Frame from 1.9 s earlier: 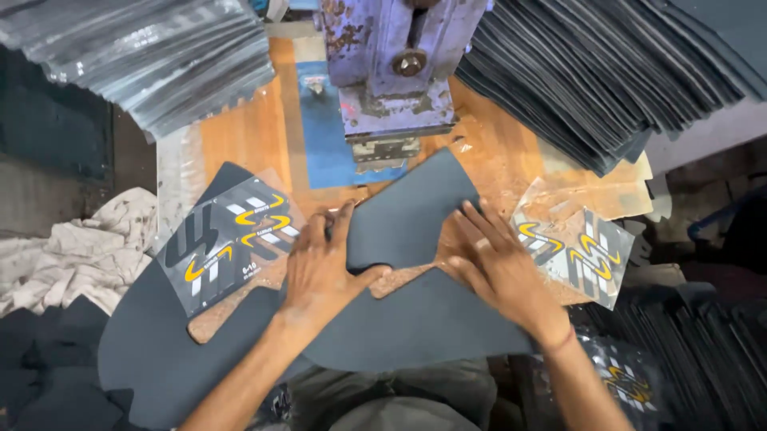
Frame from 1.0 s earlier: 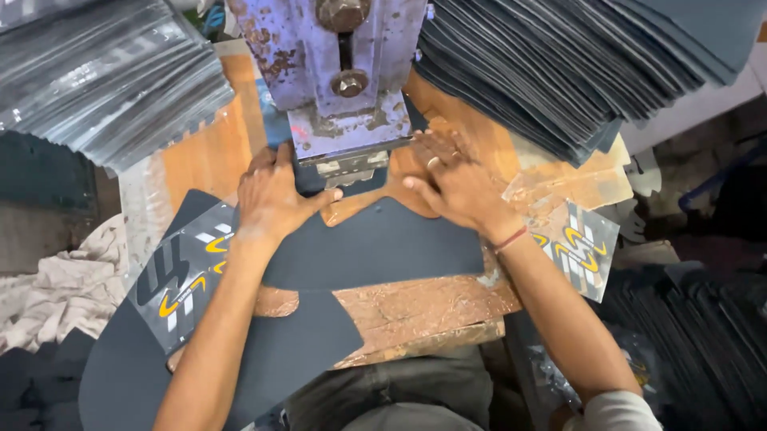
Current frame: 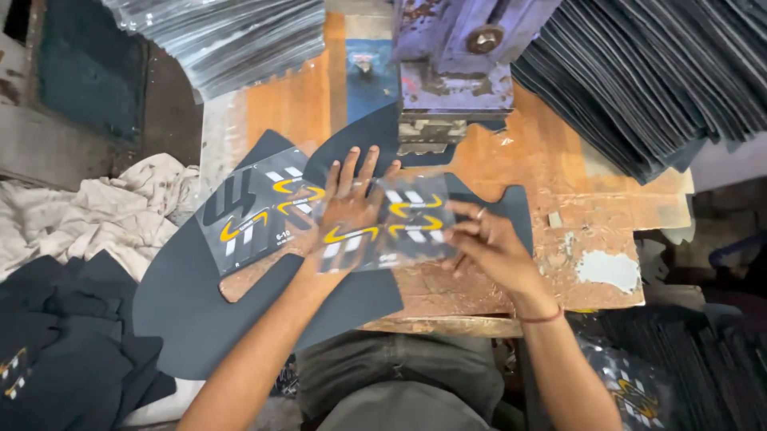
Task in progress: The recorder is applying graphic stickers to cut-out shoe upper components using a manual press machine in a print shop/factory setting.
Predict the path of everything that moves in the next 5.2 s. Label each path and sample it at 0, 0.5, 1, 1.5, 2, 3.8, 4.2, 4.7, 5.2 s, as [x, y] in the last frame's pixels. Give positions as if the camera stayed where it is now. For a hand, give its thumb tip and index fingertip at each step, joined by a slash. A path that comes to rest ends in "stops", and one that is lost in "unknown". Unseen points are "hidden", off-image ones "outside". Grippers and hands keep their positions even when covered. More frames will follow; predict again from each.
dark grey shoe upper: [180, 299] [180, 299] [180, 299] [180, 299] [209, 323] hidden hidden hidden hidden
dark grey shoe upper: [360, 192] [360, 192] [360, 192] [360, 192] [360, 192] [360, 192] [360, 192] [366, 194] [292, 260]
clear sticker sheet with yellow and white logos: [261, 212] [261, 212] [261, 212] [261, 212] [253, 207] [571, 282] [560, 273] [546, 262] [613, 250]
clear sticker sheet with yellow and white logos: [386, 224] [459, 139] [456, 139] [454, 140] [452, 132] [452, 132] [452, 132] [452, 132] [370, 172]
left hand: [392, 211]/[393, 161] [410, 195]/[388, 143] [410, 189]/[394, 143] [410, 192]/[393, 145] [229, 214]/[180, 193] unknown
right hand: [455, 236]/[447, 213] [514, 136]/[514, 118] [514, 133]/[513, 115] [513, 138]/[514, 118] [526, 234]/[533, 221] [627, 282]/[630, 286] [695, 296]/[670, 277] [595, 266]/[597, 262] [729, 0]/outside

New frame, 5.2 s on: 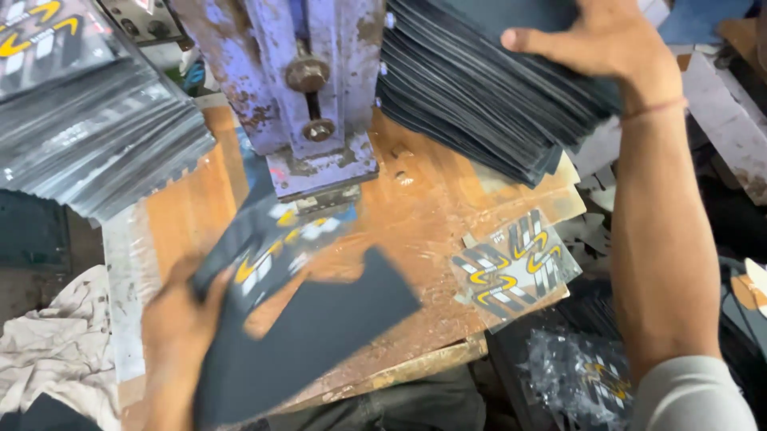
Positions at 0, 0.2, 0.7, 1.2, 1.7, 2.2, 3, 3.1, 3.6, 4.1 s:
dark grey shoe upper: [234, 353] [172, 412] [110, 427] outside stops
dark grey shoe upper: [527, 18] [497, 8] [676, 24] [299, 353] [308, 337] [273, 263] [296, 262] [278, 273] stops
clear sticker sheet with yellow and white logos: [513, 266] [513, 266] [513, 266] [513, 266] [513, 266] [513, 266] [535, 268] [566, 272] [301, 239] [282, 186]
clear sticker sheet with yellow and white logos: [285, 245] [193, 307] [171, 325] [168, 312] stops
left hand: [228, 273]/[198, 256] [128, 364]/[82, 357] [265, 319]/[226, 263] [319, 306]/[293, 257] [335, 299]/[290, 242] [306, 221]/[255, 181] [316, 264]/[302, 229] [314, 261]/[301, 223] [315, 262]/[293, 221] [313, 259]/[283, 223]
right hand: [515, 44]/outside [503, 53]/[534, 0] [690, 88]/[686, 66] [394, 405]/[386, 360] [408, 281]/[410, 238] [364, 222]/[374, 171] [568, 261]/[572, 257] [619, 266]/[618, 263] [372, 238]/[363, 213] [357, 201]/[360, 185]

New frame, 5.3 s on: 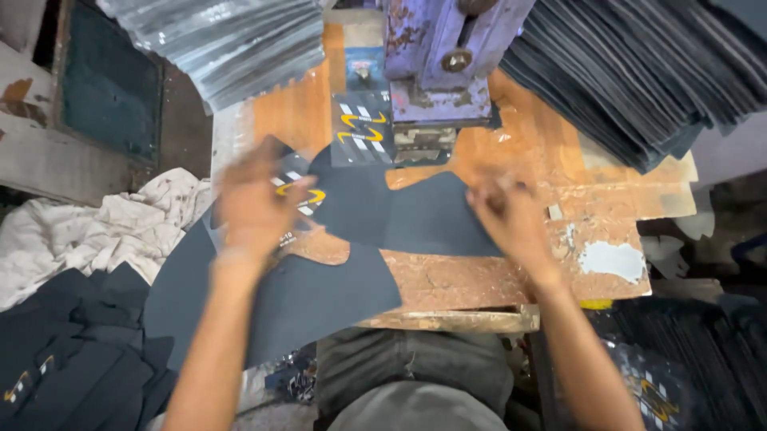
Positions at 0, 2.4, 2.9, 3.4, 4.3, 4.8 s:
dark grey shoe upper: [360, 204] [360, 204] [360, 204] [339, 230] [224, 309] [224, 309]
dark grey shoe upper: hidden hidden hidden outside [378, 276] [358, 193]
clear sticker sheet with yellow and white logos: [381, 128] [381, 128] [381, 128] [358, 161] [231, 230] [231, 230]
clear sticker sheet with yellow and white logos: [282, 198] hidden [520, 239] [600, 227] stops
left hand: [313, 183]/[274, 141] outside [374, 172]/[356, 126] [365, 146]/[357, 125] [403, 249]/[363, 180] [399, 164]/[358, 114]
right hand: [473, 194]/[479, 184] [621, 285]/[610, 264] [575, 249]/[572, 234] [690, 4]/outside [472, 267]/[487, 220] [462, 162]/[484, 127]

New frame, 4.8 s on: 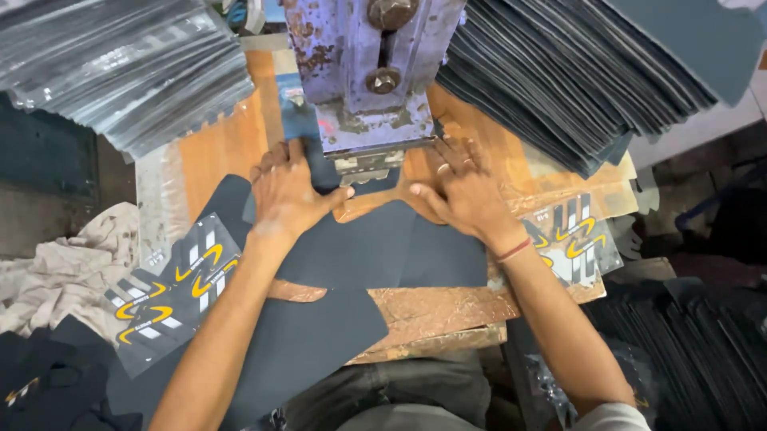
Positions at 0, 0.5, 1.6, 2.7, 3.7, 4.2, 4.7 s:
dark grey shoe upper: [180, 365] [180, 365] [180, 365] [188, 405] [168, 400] outside outside
dark grey shoe upper: [309, 233] [323, 229] [296, 262] [296, 262] [296, 262] [296, 262] [304, 267]
clear sticker sheet with yellow and white logos: [171, 293] [171, 293] [171, 293] [184, 309] [265, 364] [435, 291] [539, 247]
clear sticker sheet with yellow and white logos: [563, 243] [583, 263] [324, 151] [323, 164] stops
left hand: [351, 197]/[302, 148] [352, 232]/[338, 193] [347, 234]/[320, 190] [187, 294]/[133, 278] [281, 375]/[278, 356] outside [310, 209]/[261, 178]
right hand: [414, 190]/[431, 152] [638, 273]/[640, 267] [398, 177]/[404, 157] [428, 281]/[426, 265] [346, 366]/[334, 343] unknown

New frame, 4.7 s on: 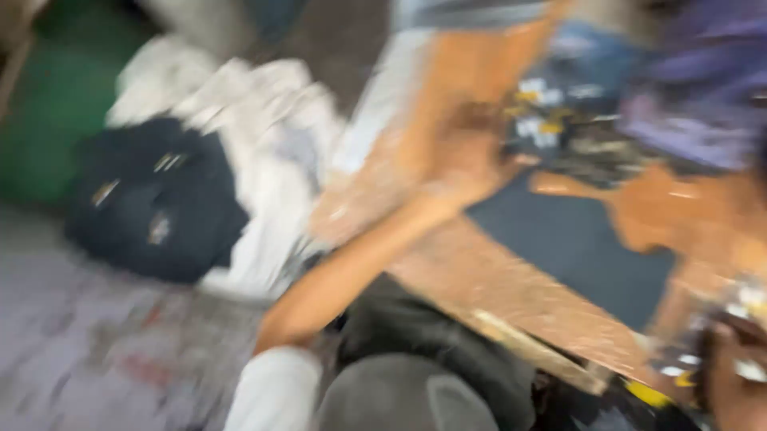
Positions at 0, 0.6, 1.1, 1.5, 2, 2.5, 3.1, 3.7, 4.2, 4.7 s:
dark grey shoe upper: [509, 204] [430, 214] [350, 219] [315, 216] stops
dark grey shoe upper: hidden outside outside [517, 283] [529, 178] [535, 187] [526, 191] stops
clear sticker sheet with yellow and white logos: [713, 341] outside outside outside outside outside [739, 369] [633, 161] [628, 168] [630, 168]
clear sticker sheet with yellow and white logos: [551, 120] [488, 145] [368, 150] [376, 149] stops
left hand: [533, 156]/[513, 99] [466, 165]/[468, 102] [468, 178]/[470, 126] [536, 261]/[536, 175] [556, 167]/[553, 91] [562, 177]/[563, 107] [542, 217]/[560, 162] [553, 214]/[557, 153] [558, 202]/[569, 143] [562, 204]/[569, 146]
right hand: [730, 358]/[729, 361] outside outside [610, 313]/[640, 281] [619, 207]/[673, 172] [647, 244]/[699, 222] outside [694, 183]/[709, 172] [699, 183]/[719, 167] [697, 183]/[721, 166]

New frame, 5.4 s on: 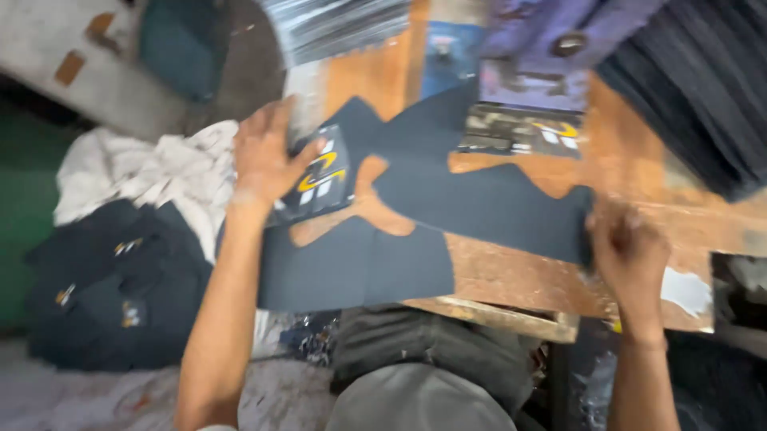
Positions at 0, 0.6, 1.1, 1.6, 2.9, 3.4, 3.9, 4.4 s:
dark grey shoe upper: [270, 263] [306, 305] [295, 271] hidden hidden hidden hidden hidden
dark grey shoe upper: [419, 180] [419, 180] [419, 180] [419, 180] [296, 238] [277, 230] stops
dark grey shoe upper: hidden hidden hidden hidden outside [430, 245] [425, 173] [430, 175]
clear sticker sheet with yellow and white logos: [521, 129] [521, 129] [521, 129] [521, 129] [362, 173] [349, 168] stops
clear sticker sheet with yellow and white logos: [309, 180] [314, 237] [428, 290] [629, 219] [709, 257] stops
left hand: [326, 137]/[301, 100] [317, 249]/[312, 244] [377, 270]/[357, 224] unknown
right hand: [595, 218]/[599, 212] [352, 183]/[341, 156] [497, 293]/[486, 279] [587, 243]/[607, 211] outside [514, 319]/[508, 298] [531, 169]/[562, 124] [582, 191]/[618, 177]

